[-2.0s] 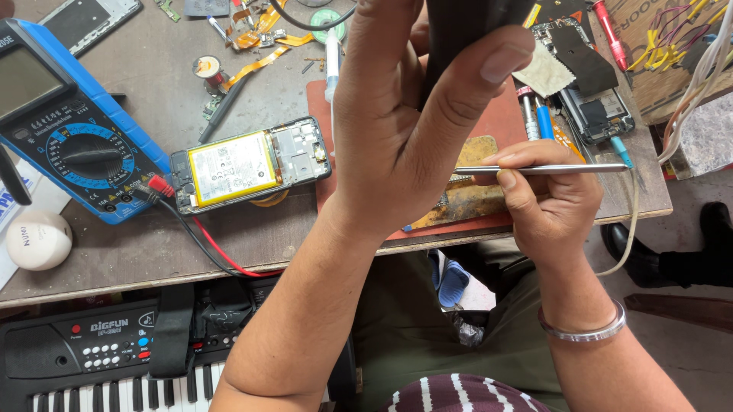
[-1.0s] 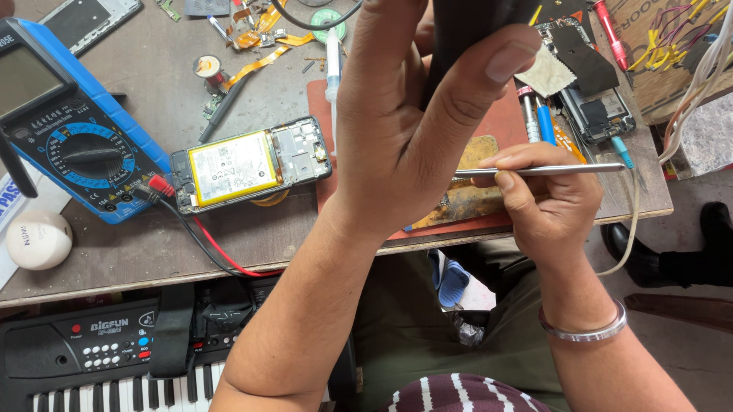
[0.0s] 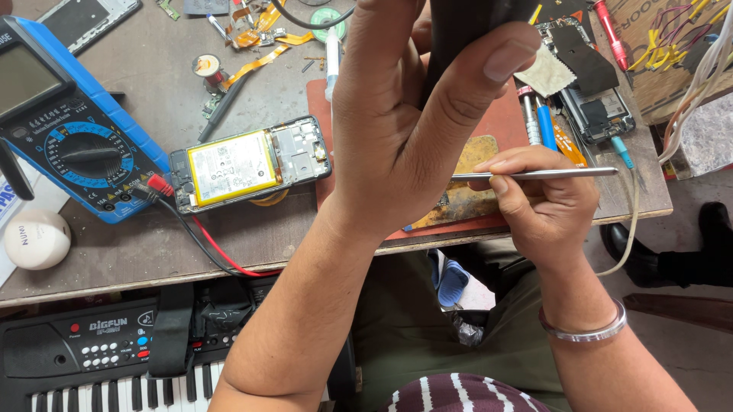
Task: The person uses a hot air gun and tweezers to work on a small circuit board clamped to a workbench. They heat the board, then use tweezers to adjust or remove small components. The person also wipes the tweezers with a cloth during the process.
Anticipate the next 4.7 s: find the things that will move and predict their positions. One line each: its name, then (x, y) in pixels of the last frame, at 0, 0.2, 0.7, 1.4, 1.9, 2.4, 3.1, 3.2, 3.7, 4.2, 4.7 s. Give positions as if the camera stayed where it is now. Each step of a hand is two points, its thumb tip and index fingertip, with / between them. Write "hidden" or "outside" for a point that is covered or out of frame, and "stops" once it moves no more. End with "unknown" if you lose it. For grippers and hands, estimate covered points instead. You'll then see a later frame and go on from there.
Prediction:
metal tweezers: (529, 174) (533, 175) (546, 163) (536, 154) (532, 160) stops
left hand: (503, 63)/outside (505, 63)/outside (503, 69)/(465, 1) (507, 73)/(464, 2) (508, 76)/(466, 1) (508, 79)/outside (510, 77)/outside (511, 77)/outside (511, 77)/outside (511, 78)/outside (510, 77)/outside
right hand: (499, 175)/(497, 167) (500, 175)/(500, 166) (518, 166)/(521, 159) (502, 163)/(507, 156) (499, 167)/(505, 160) (497, 169)/(503, 162) unknown

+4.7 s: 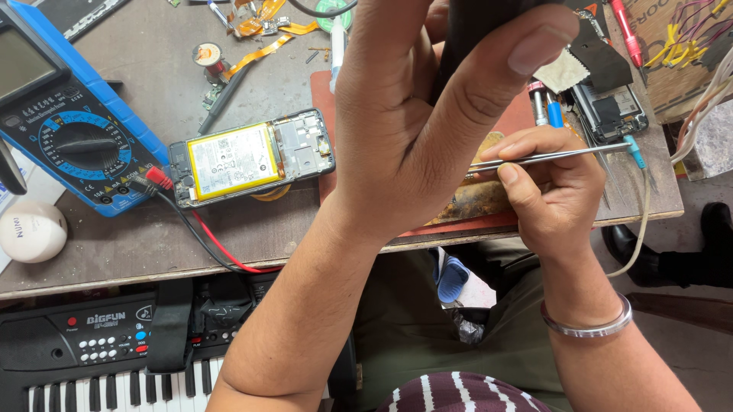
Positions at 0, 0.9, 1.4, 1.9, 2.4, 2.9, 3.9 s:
black hot air gun: (480, 18) (479, 18) (479, 18) (473, 9) outside hidden hidden
metal tweezers: (539, 157) (537, 157) (545, 157) (556, 152) (563, 135) (567, 128) (567, 127)
left hand: (527, 64)/outside (528, 64)/outside (522, 63)/outside (501, 59)/outside (475, 15)/outside unknown
right hand: (506, 166)/(512, 158) (505, 165)/(510, 158) (511, 163)/(518, 158) (535, 155)/(542, 146) (552, 134)/(555, 124) (563, 124)/(558, 117) (564, 122)/(562, 116)

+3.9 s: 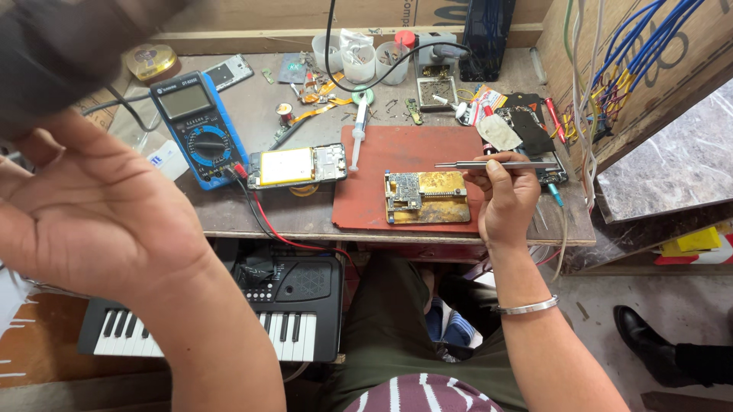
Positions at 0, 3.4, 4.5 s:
left hand: outside (28, 7)/(99, 9) (471, 351)/(484, 341)

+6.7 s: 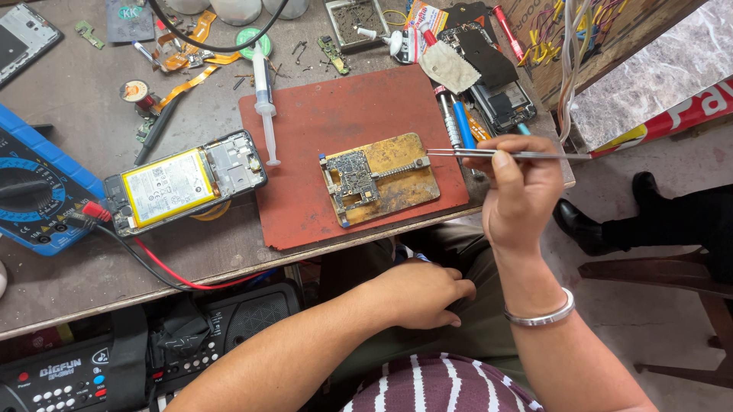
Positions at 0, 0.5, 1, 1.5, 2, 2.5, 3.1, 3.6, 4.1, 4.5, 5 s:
metal tweezers: (508, 154) (503, 181) (503, 147) (493, 147) (491, 148) (495, 151) (500, 149) (502, 149) (506, 148) stops
right hand: (500, 155)/(507, 147) (490, 178)/(500, 170) (505, 147)/(499, 142) (490, 148)/(486, 142) (488, 147)/(483, 143) (493, 149)/(490, 144) (497, 147)/(491, 142) (499, 148)/(493, 143) (502, 148)/(497, 141) stops

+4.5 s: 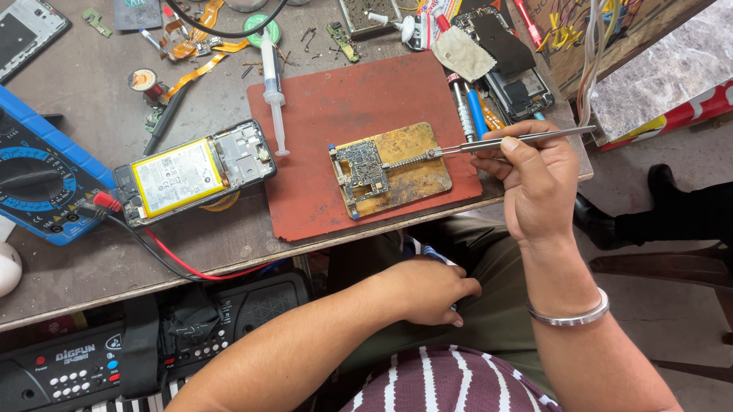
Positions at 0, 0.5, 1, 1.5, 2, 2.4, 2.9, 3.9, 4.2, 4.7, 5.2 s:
metal tweezers: (515, 140) (517, 138) (516, 138) (518, 139) (516, 144) (521, 143) (526, 147) (492, 152) (519, 147) (514, 143) (508, 146)
right hand: (511, 140)/(507, 133) (513, 138)/(509, 131) (513, 138)/(509, 130) (513, 139)/(509, 132) (498, 149)/(509, 135) (500, 146)/(510, 132) (504, 152)/(521, 134) (479, 145)/(491, 139) (496, 135)/(513, 132) (496, 132)/(506, 130) (492, 139)/(503, 135)

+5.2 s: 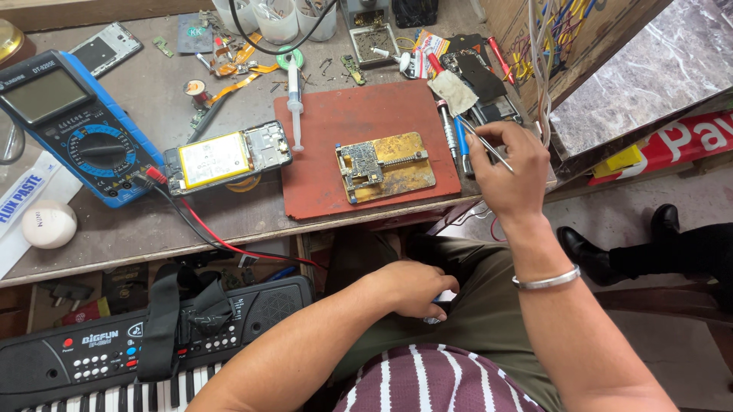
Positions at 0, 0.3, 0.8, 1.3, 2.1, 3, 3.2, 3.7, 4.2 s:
metal tweezers: (484, 143) (496, 148) (479, 115) (408, 53) (429, 43) outside outside (460, 18) (489, 132)
right hand: (471, 137)/(480, 133) (481, 139)/(489, 135) (461, 111)/(470, 109) (401, 48)/(407, 36) (443, 29)/(449, 7) outside outside (477, 9)/(484, 4) (516, 148)/(496, 130)

